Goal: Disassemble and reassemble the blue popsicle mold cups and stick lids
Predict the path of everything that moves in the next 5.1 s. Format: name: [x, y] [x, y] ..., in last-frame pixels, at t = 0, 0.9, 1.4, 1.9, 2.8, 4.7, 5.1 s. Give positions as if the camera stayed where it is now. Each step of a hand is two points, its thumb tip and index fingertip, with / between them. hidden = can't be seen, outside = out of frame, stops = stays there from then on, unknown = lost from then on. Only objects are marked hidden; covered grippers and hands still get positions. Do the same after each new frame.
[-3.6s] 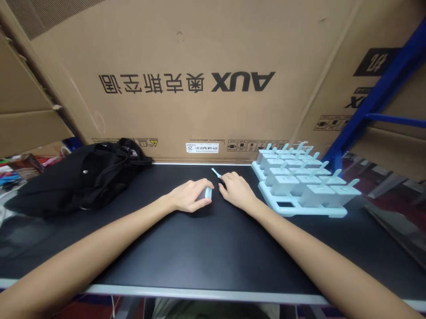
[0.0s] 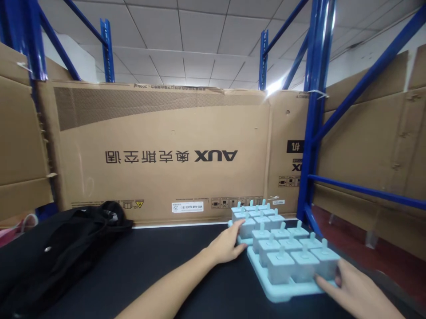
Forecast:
translucent popsicle cup: [325, 265] [321, 251] [267, 274] [205, 233] hidden [157, 229] [160, 227]
blue stick lid: [325, 253] [325, 253] [258, 258] [181, 234] [192, 231] stops
translucent popsicle cup: [304, 268] [304, 268] [304, 268] [304, 268] [304, 268] hidden [252, 250]
blue stick lid: [304, 256] [304, 256] [304, 256] [304, 256] [304, 256] hidden [248, 239]
right hand: [316, 269]/[334, 279] [311, 256]/[331, 259] [266, 280]/[272, 271] [212, 240]/[210, 226] [196, 232]/[210, 230] unknown

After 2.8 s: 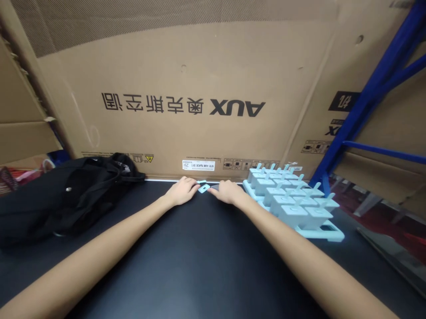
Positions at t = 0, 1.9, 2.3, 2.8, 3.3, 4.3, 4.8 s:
translucent popsicle cup: [316, 221] hidden [275, 210] [208, 185] [207, 179] [225, 186] [224, 187]
blue stick lid: [319, 211] hidden [268, 199] [205, 184] [206, 181] [214, 188] [205, 183]
left hand: [200, 186]/[199, 186] [197, 204]/[199, 201] [178, 191]/[176, 184] [174, 189]/[172, 181] [179, 190]/[181, 184] [207, 188]/[205, 186] [205, 185]/[205, 183]

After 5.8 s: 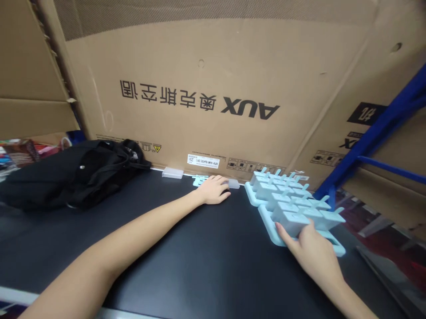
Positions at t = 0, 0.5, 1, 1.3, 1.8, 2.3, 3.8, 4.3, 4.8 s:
translucent popsicle cup: [294, 226] [259, 204] [212, 176] [207, 173] [233, 189] [226, 189] [231, 191] stops
blue stick lid: [297, 216] [255, 194] [207, 178] [202, 178] [209, 184] [208, 193] hidden hidden hidden
translucent popsicle cup: [329, 222] [329, 222] [329, 222] [329, 222] [329, 222] [329, 222] hidden [245, 177] [242, 187]
blue stick lid: [333, 215] [333, 215] [333, 215] [333, 215] [333, 215] [333, 215] hidden [244, 167] [231, 176]
left hand: [231, 194]/[229, 190] [197, 189]/[198, 186] [193, 189]/[194, 187] [194, 188]/[194, 186] [201, 193]/[208, 186] [204, 199]/[209, 202] [199, 185]/[197, 182] stops
right hand: [278, 222]/[300, 222] [252, 207]/[258, 204] [207, 183]/[215, 170] [200, 181]/[210, 170] [237, 200]/[231, 186] [229, 192]/[228, 185] unknown

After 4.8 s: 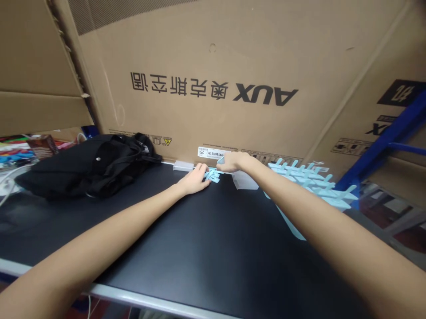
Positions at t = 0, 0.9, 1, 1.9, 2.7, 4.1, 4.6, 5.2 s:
translucent popsicle cup: [260, 177] [255, 194] [253, 198] [247, 194] [251, 194] stops
blue stick lid: [248, 166] [228, 180] [228, 181] [229, 190] hidden hidden hidden hidden
translucent popsicle cup: [337, 211] [337, 211] [337, 211] [337, 211] hidden hidden [340, 155] [222, 164]
blue stick lid: [338, 202] [338, 202] [338, 202] [338, 202] hidden hidden [359, 144] [217, 166]
left hand: [211, 180]/[209, 173] [219, 186]/[223, 181] [223, 191]/[228, 185] [227, 195]/[231, 192] [209, 178]/[212, 177] [244, 204]/[249, 194] [205, 182]/[206, 175] [202, 182]/[202, 176]

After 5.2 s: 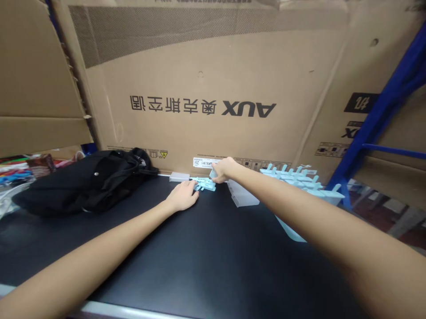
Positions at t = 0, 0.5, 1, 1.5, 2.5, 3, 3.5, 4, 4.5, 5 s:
translucent popsicle cup: [216, 173] [216, 172] [245, 174] [236, 178] [232, 183] [234, 178] [238, 181] stops
blue stick lid: [212, 175] [164, 187] [189, 191] hidden hidden hidden hidden hidden hidden hidden
translucent popsicle cup: [300, 208] [300, 208] [300, 208] [300, 208] [300, 208] [300, 208] [300, 208] [299, 207] [304, 204] [274, 192]
blue stick lid: [304, 198] [304, 198] [304, 198] [304, 198] [304, 198] [304, 198] [304, 198] [303, 198] [308, 194] [272, 180]
left hand: [199, 191]/[198, 186] [196, 184]/[194, 181] [183, 194]/[185, 194] [215, 192]/[211, 180] [219, 191]/[220, 185] [222, 193]/[226, 190] [222, 191]/[221, 187] [220, 189]/[219, 190] [255, 184]/[253, 184] [264, 163]/[261, 167]
right hand: [213, 182]/[215, 169] [213, 180]/[215, 169] [243, 184]/[243, 171] [237, 184]/[233, 173] [227, 188]/[226, 182] [228, 178]/[225, 170] [318, 205]/[343, 194] [286, 208]/[307, 223] [292, 203]/[309, 214] [269, 197]/[280, 193]

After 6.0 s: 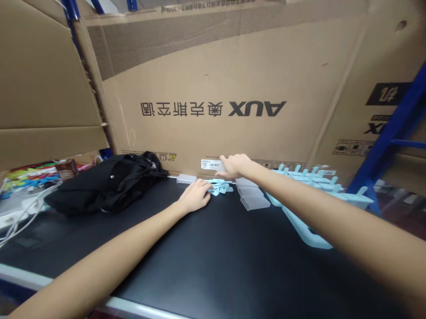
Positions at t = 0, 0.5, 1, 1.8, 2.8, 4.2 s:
translucent popsicle cup: [222, 167] [248, 184] [248, 187] [257, 191] [252, 190] [252, 190]
translucent popsicle cup: [356, 205] hidden hidden [353, 207] [401, 192] [224, 175]
blue stick lid: [358, 197] [358, 197] [358, 197] [357, 198] [421, 179] [219, 181]
left hand: [209, 193]/[214, 191] [209, 193]/[212, 190] [236, 188]/[236, 187] [258, 189]/[253, 183] [257, 167]/[254, 171] [204, 190]/[204, 192]
right hand: [217, 174]/[223, 163] [248, 190]/[247, 179] [248, 194]/[249, 183] [343, 208]/[359, 210] [378, 186]/[375, 191] [216, 179]/[224, 171]

